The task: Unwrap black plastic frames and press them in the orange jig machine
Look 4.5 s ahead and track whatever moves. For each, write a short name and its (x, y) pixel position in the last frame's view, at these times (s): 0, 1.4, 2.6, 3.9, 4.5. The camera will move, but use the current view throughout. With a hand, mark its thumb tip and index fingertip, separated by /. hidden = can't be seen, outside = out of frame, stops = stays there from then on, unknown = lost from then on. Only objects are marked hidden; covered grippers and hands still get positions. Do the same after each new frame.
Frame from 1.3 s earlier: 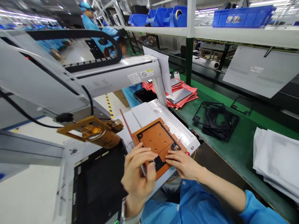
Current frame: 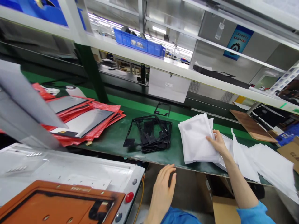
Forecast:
bunch of white foam sleeves: (197, 138) (194, 130) (193, 117) (247, 148) hidden
bunch of black plastic frames: hidden hidden (184, 147) (192, 143) (210, 146)
left hand: (172, 174)/(175, 169) (171, 135)/(177, 133) (173, 127)/(172, 126) (190, 130)/(188, 131) (199, 132)/(196, 132)
right hand: (207, 136)/(211, 132) (201, 122)/(199, 127) (197, 103)/(196, 103) (233, 138)/(230, 136) (214, 129)/(211, 130)

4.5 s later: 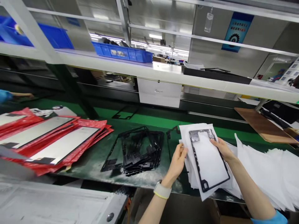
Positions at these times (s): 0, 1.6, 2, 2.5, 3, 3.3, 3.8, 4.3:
bunch of black plastic frames: (209, 159) (167, 194) (162, 198) (163, 139) (154, 139) (141, 148) hidden hidden
left hand: (188, 147)/(187, 145) (166, 154)/(167, 159) (153, 165)/(153, 162) outside unknown
right hand: (209, 139)/(207, 139) (193, 161)/(187, 169) (148, 164)/(147, 163) (152, 119)/(152, 124) (143, 124)/(144, 126) (131, 127)/(133, 126) unknown

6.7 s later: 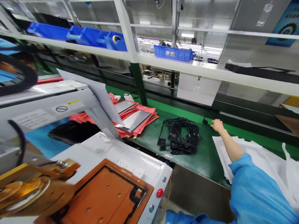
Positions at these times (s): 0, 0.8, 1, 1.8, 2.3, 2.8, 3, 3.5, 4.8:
thin black plastic frame: (209, 124) (147, 168) outside hidden hidden hidden hidden hidden hidden
bunch of white foam sleeves: hidden hidden hidden hidden (255, 168) (253, 169) (254, 168) (234, 154) (235, 145)
right hand: (210, 124)/(211, 123) (163, 189)/(156, 190) outside outside (255, 159)/(263, 157) (262, 166)/(269, 172) (262, 162)/(266, 164) (246, 143)/(242, 142) (249, 137)/(249, 140)

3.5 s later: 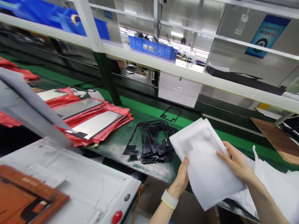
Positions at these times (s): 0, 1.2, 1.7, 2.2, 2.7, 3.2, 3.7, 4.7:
bunch of white foam sleeves: (207, 162) (210, 150) (235, 143) (256, 158) (246, 162) stops
bunch of black plastic frames: hidden hidden (202, 160) (208, 135) (196, 168) (160, 143) (160, 139) (160, 139)
thin black plastic frame: hidden hidden (206, 153) (206, 153) (206, 153) (206, 153) (206, 154) (219, 152)
left hand: (187, 157)/(193, 153) (201, 153)/(201, 150) (194, 146)/(197, 149) (195, 142)/(198, 142) (176, 169)/(186, 167) (156, 174)/(161, 164) (150, 191)/(155, 180) (105, 195)/(105, 184)
right hand: (218, 150)/(216, 148) (223, 142)/(224, 145) (245, 132)/(248, 135) (271, 147)/(279, 155) (208, 152)/(196, 156) (172, 144)/(172, 143) (194, 159)/(191, 156) (228, 170)/(229, 167)

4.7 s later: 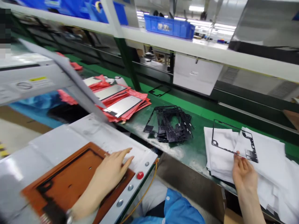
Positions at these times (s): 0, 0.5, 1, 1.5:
orange hinged jig lid: (77, 184) (83, 188) outside outside
thin black plastic frame: (234, 142) (213, 145) stops
black plastic frame with corner tab: hidden (91, 184) (91, 184) (97, 181)
left hand: (131, 158)/(131, 151) (116, 153)/(114, 157) outside/(3, 202) outside
right hand: (241, 160)/(243, 158) (194, 167)/(193, 167) (105, 211)/(94, 202) (115, 196)/(113, 200)

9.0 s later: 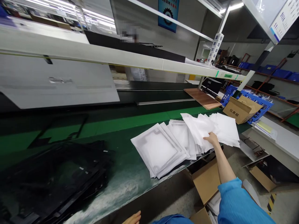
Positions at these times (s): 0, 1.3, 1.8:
bunch of white foam sleeves: (199, 131) (199, 130) (220, 125)
right hand: (203, 138)/(208, 133) (204, 126)/(202, 131) (212, 124)/(212, 126)

